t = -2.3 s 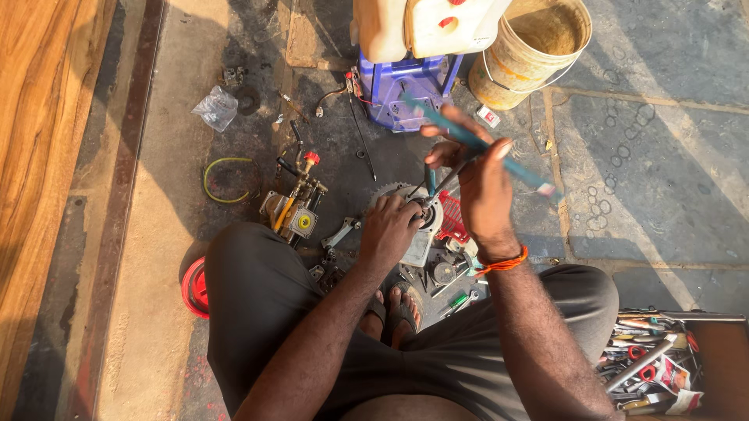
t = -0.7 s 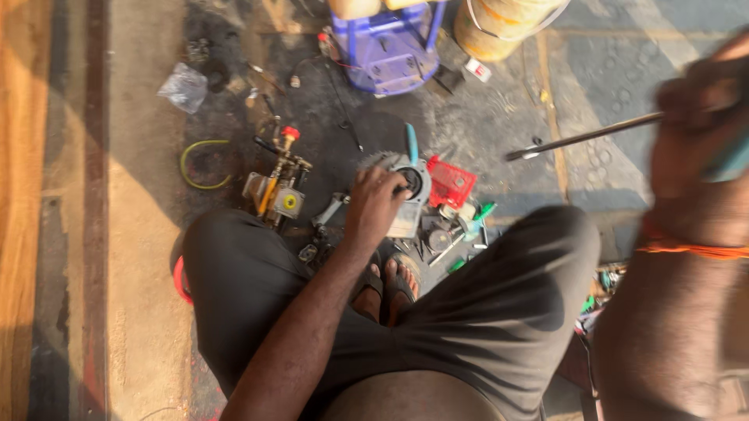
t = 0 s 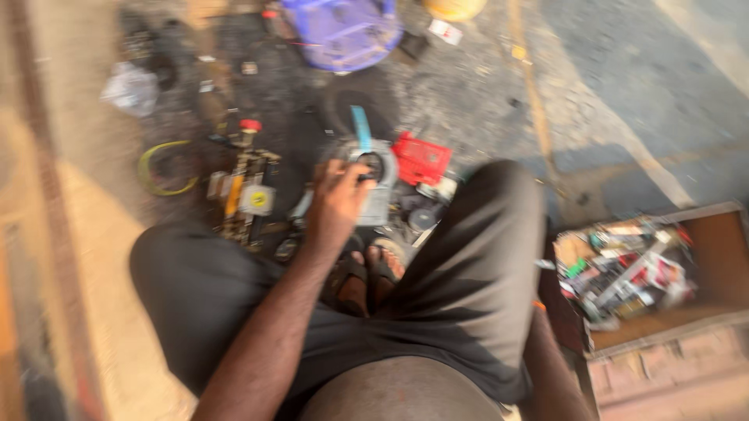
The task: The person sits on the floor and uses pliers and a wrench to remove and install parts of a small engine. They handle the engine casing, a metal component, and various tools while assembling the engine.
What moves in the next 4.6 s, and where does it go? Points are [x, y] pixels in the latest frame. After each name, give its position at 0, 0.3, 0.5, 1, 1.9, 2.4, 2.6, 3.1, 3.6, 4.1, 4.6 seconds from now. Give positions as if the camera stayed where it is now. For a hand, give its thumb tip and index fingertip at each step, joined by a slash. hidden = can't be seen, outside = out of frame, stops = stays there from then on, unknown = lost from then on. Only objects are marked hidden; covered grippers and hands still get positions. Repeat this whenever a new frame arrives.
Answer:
right hand: [504, 221]/[492, 241] [530, 224]/[525, 236] [637, 158]/[627, 158] [372, 165]/[383, 143] [377, 166]/[388, 144] [377, 165]/[385, 144] [378, 164]/[380, 148] [380, 166]/[380, 149] [379, 167]/[381, 149] [378, 166]/[378, 144] [378, 170]/[383, 140]

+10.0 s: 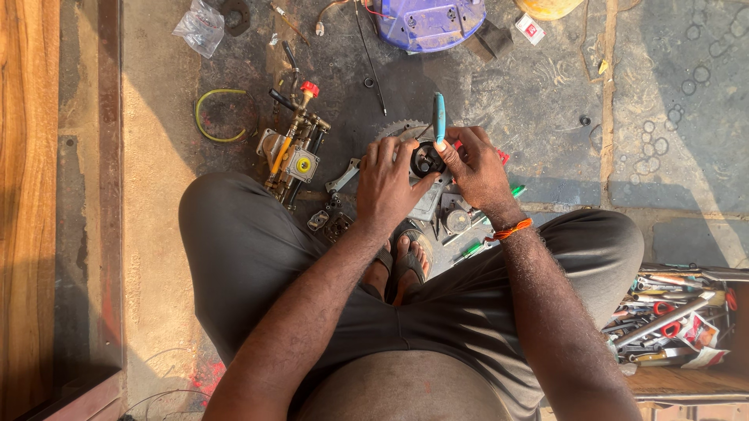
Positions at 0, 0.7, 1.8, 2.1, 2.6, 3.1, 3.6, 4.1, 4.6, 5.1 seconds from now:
round metal clutch part: [426, 159] [430, 160] [430, 159] [432, 161] [432, 160] [419, 161] [392, 163] [385, 168] stops
left hand: [437, 180]/[410, 143] [441, 171]/[415, 145] [432, 180]/[418, 140] [434, 181]/[420, 143] [435, 184]/[421, 142] [428, 178]/[406, 145] [406, 178]/[383, 142] [398, 186]/[376, 150] [398, 187]/[377, 152] [393, 181]/[381, 152]
right hand: [438, 145]/[444, 137] [471, 127]/[447, 135] [426, 179]/[434, 160] [429, 184]/[430, 161] [426, 183]/[429, 161] [464, 147]/[470, 139] [433, 165]/[438, 147] [455, 146]/[451, 145] [422, 173]/[420, 157] [422, 164]/[425, 158]

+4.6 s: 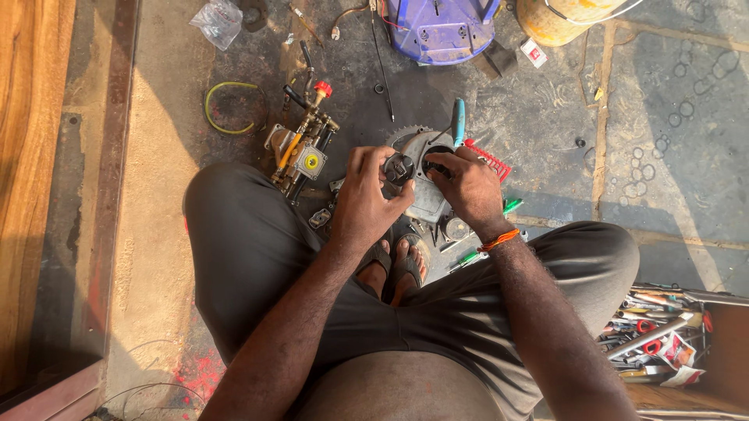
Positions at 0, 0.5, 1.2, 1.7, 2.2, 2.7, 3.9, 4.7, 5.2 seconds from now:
round metal clutch part: [398, 168] [397, 164] [403, 190] [388, 191] [369, 177] [366, 177] [395, 252] [271, 268] [230, 274]
left hand: [410, 186]/[392, 151] [406, 180]/[395, 152] [389, 166]/[420, 168] [384, 171]/[400, 174] [364, 160]/[375, 159] [364, 162]/[373, 161] [392, 217]/[413, 228] [224, 282]/[211, 274] [254, 268]/[216, 273]
right hand: [431, 176]/[430, 160] [432, 168]/[435, 162] [481, 180]/[469, 181] [450, 197]/[437, 188] [390, 252]/[379, 259] [457, 192]/[444, 201] [501, 211]/[499, 205] [517, 188]/[520, 177] [467, 175]/[472, 165]

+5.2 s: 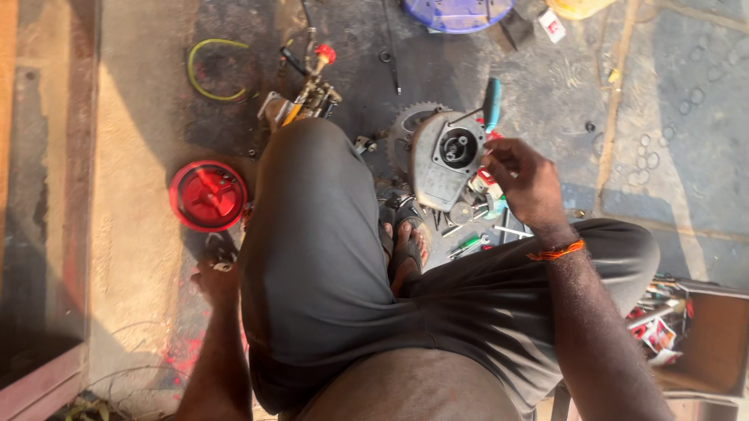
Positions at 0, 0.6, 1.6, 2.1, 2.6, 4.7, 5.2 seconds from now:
small grey metal engine: [447, 158] [447, 158] [440, 150] [441, 155] [455, 145] stops
teal-handled metal rod tool: [491, 105] [547, 107] [441, 250] stops
left hand: [246, 248]/[204, 253] [174, 179]/[141, 185] [465, 163]/[415, 94] [419, 110]/[426, 150] [427, 127]/[421, 147] unknown
right hand: [485, 162]/[489, 151] [510, 102]/[498, 94] [447, 187]/[452, 197] [493, 133]/[465, 130] [492, 142]/[474, 122] [541, 289]/[540, 287] [478, 291]/[484, 287]

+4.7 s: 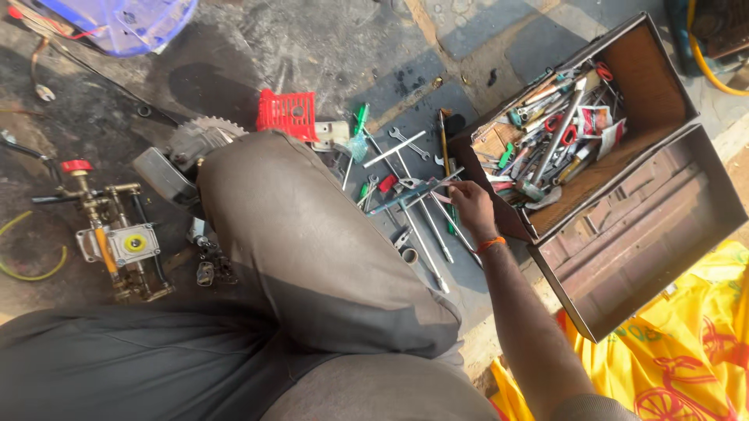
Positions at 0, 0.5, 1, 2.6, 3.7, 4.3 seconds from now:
silver T-handle socket wrench: [421, 240] [417, 239] [398, 152] [517, 60] [222, 145] [222, 136]
right hand: [443, 184]/[446, 180] [403, 226]/[408, 217] [383, 165]/[386, 161] [520, 71]/[505, 74] [250, 142]/[234, 133] [232, 148]/[228, 137]

